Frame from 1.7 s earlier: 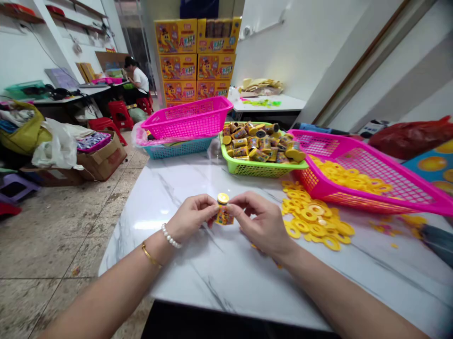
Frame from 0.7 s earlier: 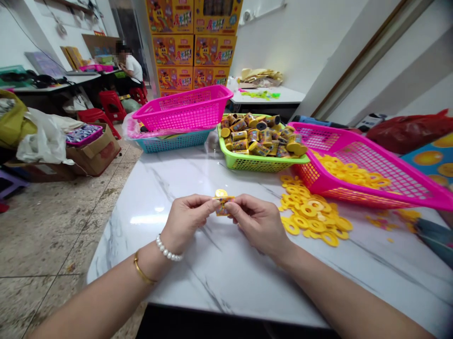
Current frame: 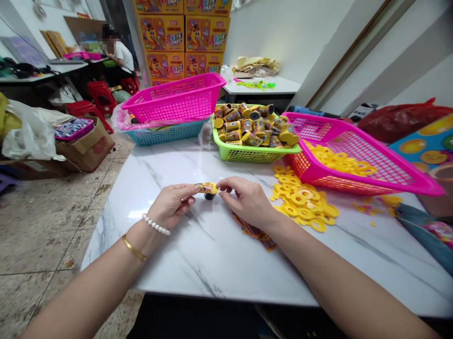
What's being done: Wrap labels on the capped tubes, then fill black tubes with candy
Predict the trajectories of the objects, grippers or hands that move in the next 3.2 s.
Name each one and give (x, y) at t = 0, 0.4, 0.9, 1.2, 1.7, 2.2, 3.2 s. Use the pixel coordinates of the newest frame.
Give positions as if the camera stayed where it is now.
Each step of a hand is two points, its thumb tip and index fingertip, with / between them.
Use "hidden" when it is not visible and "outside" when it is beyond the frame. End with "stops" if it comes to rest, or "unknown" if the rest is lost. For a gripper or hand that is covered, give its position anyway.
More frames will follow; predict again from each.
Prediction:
black tube with yellow cap: (210, 195) (209, 192) (218, 182) (218, 183) (216, 190) (211, 190) (208, 194)
left hand: (203, 187)/(203, 191) (203, 187)/(203, 189) (197, 184)/(198, 186) (199, 186)/(202, 186) (204, 182)/(198, 188) (208, 190)/(204, 188) (214, 197)/(211, 192)
right hand: (222, 195)/(214, 190) (212, 195)/(209, 176) (221, 183)/(220, 174) (215, 187)/(219, 178) (212, 198)/(220, 184) (216, 198)/(213, 183) (213, 202)/(215, 194)

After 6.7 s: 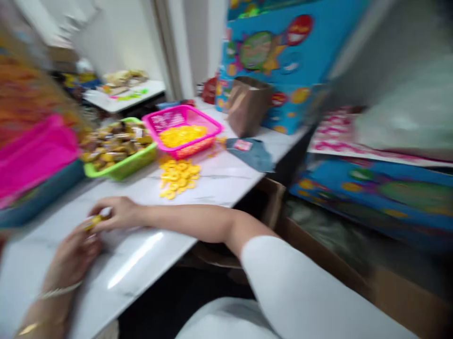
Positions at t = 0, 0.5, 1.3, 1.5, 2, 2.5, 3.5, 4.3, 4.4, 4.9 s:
black tube with yellow cap: (96, 223) (97, 229) (89, 242) (94, 232) (98, 223) (94, 224) (85, 232) (86, 233) (84, 233) (89, 233)
yellow printed label sleeve: hidden (93, 231) (84, 243) (90, 234) (95, 223) (90, 226) (74, 235) (81, 235) (80, 236) (85, 235)
left hand: (96, 226)/(99, 223) (86, 229)/(100, 229) (70, 239)/(96, 236) (72, 232)/(94, 233) (89, 228)/(85, 232) (76, 234)/(79, 240) (79, 234)/(87, 228) (88, 234)/(94, 224) (91, 235)/(94, 225) (84, 231)/(98, 226)
right hand: (92, 229)/(94, 218) (98, 236)/(99, 225) (93, 240)/(94, 233) (97, 232)/(102, 221) (100, 223)/(108, 214) (102, 225)/(106, 214) (100, 229)/(84, 229) (98, 229)/(82, 230) (95, 231)/(82, 231) (101, 230)/(90, 228)

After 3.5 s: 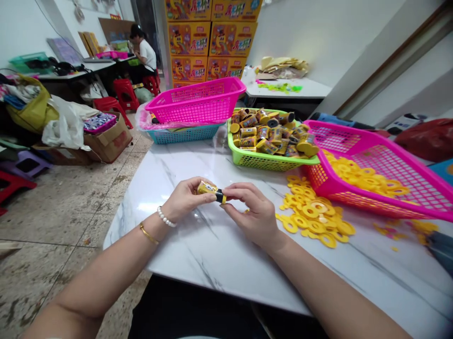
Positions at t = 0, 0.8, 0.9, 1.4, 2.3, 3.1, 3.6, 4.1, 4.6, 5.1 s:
black tube with yellow cap: (217, 195) (216, 195) (215, 195) (215, 196) (220, 200) (219, 200) (218, 200) (217, 205) (217, 205) (300, 140)
yellow printed label sleeve: (208, 189) (211, 193) (211, 194) (211, 194) (216, 198) (216, 198) (215, 199) (215, 203) (215, 203) (297, 138)
left hand: (220, 197)/(214, 189) (220, 200)/(218, 190) (222, 203)/(220, 192) (220, 195)/(216, 192) (221, 202)/(221, 195) (220, 205)/(220, 199) (223, 197)/(218, 200) (219, 192)/(220, 207) (219, 191)/(218, 208) (227, 201)/(224, 202)
right hand: (227, 201)/(222, 194) (227, 201)/(222, 195) (224, 201)/(221, 195) (225, 202)/(221, 194) (225, 194)/(223, 197) (221, 208)/(224, 193) (221, 208)/(220, 192) (224, 207)/(222, 200) (219, 210)/(215, 200) (293, 142)/(306, 140)

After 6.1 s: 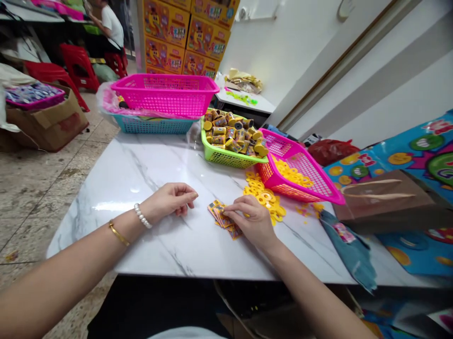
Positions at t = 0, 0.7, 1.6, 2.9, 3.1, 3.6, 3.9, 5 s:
yellow printed label sleeve: hidden (196, 199) (204, 186) (195, 189) (190, 186) (195, 198) (194, 197) (218, 212)
left hand: (203, 195)/(197, 199) (193, 187)/(191, 189) (198, 181)/(188, 188) (199, 187)/(190, 197) (195, 181)/(192, 189) (200, 197)/(194, 202) (200, 198)/(194, 202) (227, 206)/(214, 208)
right hand: (226, 207)/(225, 209) (197, 188)/(199, 198) (207, 180)/(206, 198) (218, 177)/(213, 182) (245, 152)/(242, 153) (254, 210)/(251, 214) (266, 225)/(262, 227) (266, 223)/(260, 223)

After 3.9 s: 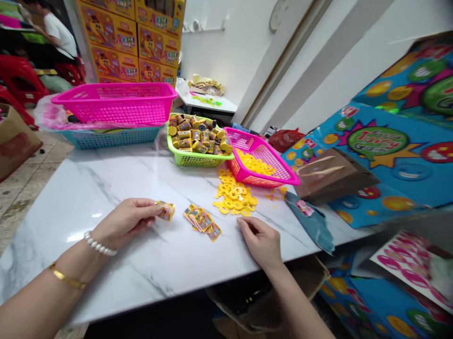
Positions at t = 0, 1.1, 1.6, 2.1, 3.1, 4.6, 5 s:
yellow printed label sleeve: (165, 210) (190, 221) hidden hidden hidden hidden hidden
stack of printed labels: (202, 221) (202, 221) (202, 221) (202, 221) (207, 221) (217, 217) (235, 218)
left hand: (169, 210)/(166, 215) (197, 213)/(187, 217) (211, 216)/(201, 215) (201, 214)/(187, 207) (199, 222)/(195, 218) (198, 222)/(198, 207) (207, 225)/(205, 217)
right hand: (241, 221)/(239, 224) (241, 220)/(237, 220) (243, 217)/(238, 222) (233, 217)/(232, 225) (203, 228)/(213, 220) (213, 222)/(217, 219) (231, 223)/(232, 211)

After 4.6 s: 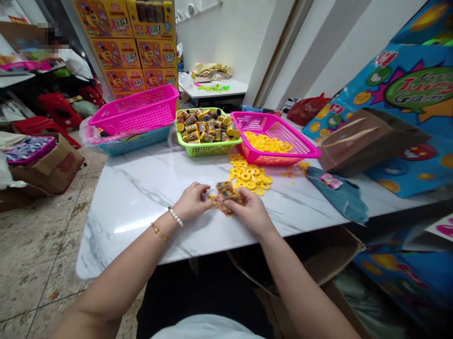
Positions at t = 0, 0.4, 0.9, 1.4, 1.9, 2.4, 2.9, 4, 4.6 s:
stack of printed labels: (229, 196) (243, 194) (244, 195) (245, 195) (242, 197) (243, 199) (234, 209) (328, 196) (318, 192)
left hand: (213, 202)/(212, 190) (222, 204)/(220, 199) (228, 210)/(233, 200) (223, 206)/(225, 203) (224, 207)/(223, 201) (223, 209)/(223, 207) (232, 208)/(229, 189) (232, 201)/(225, 192) (226, 201)/(223, 194)
right hand: (225, 200)/(229, 198) (240, 198)/(242, 189) (240, 201)/(242, 192) (241, 201)/(242, 193) (239, 204)/(241, 194) (240, 207)/(241, 197) (231, 220)/(227, 211) (335, 188)/(328, 200) (216, 135)/(214, 141)

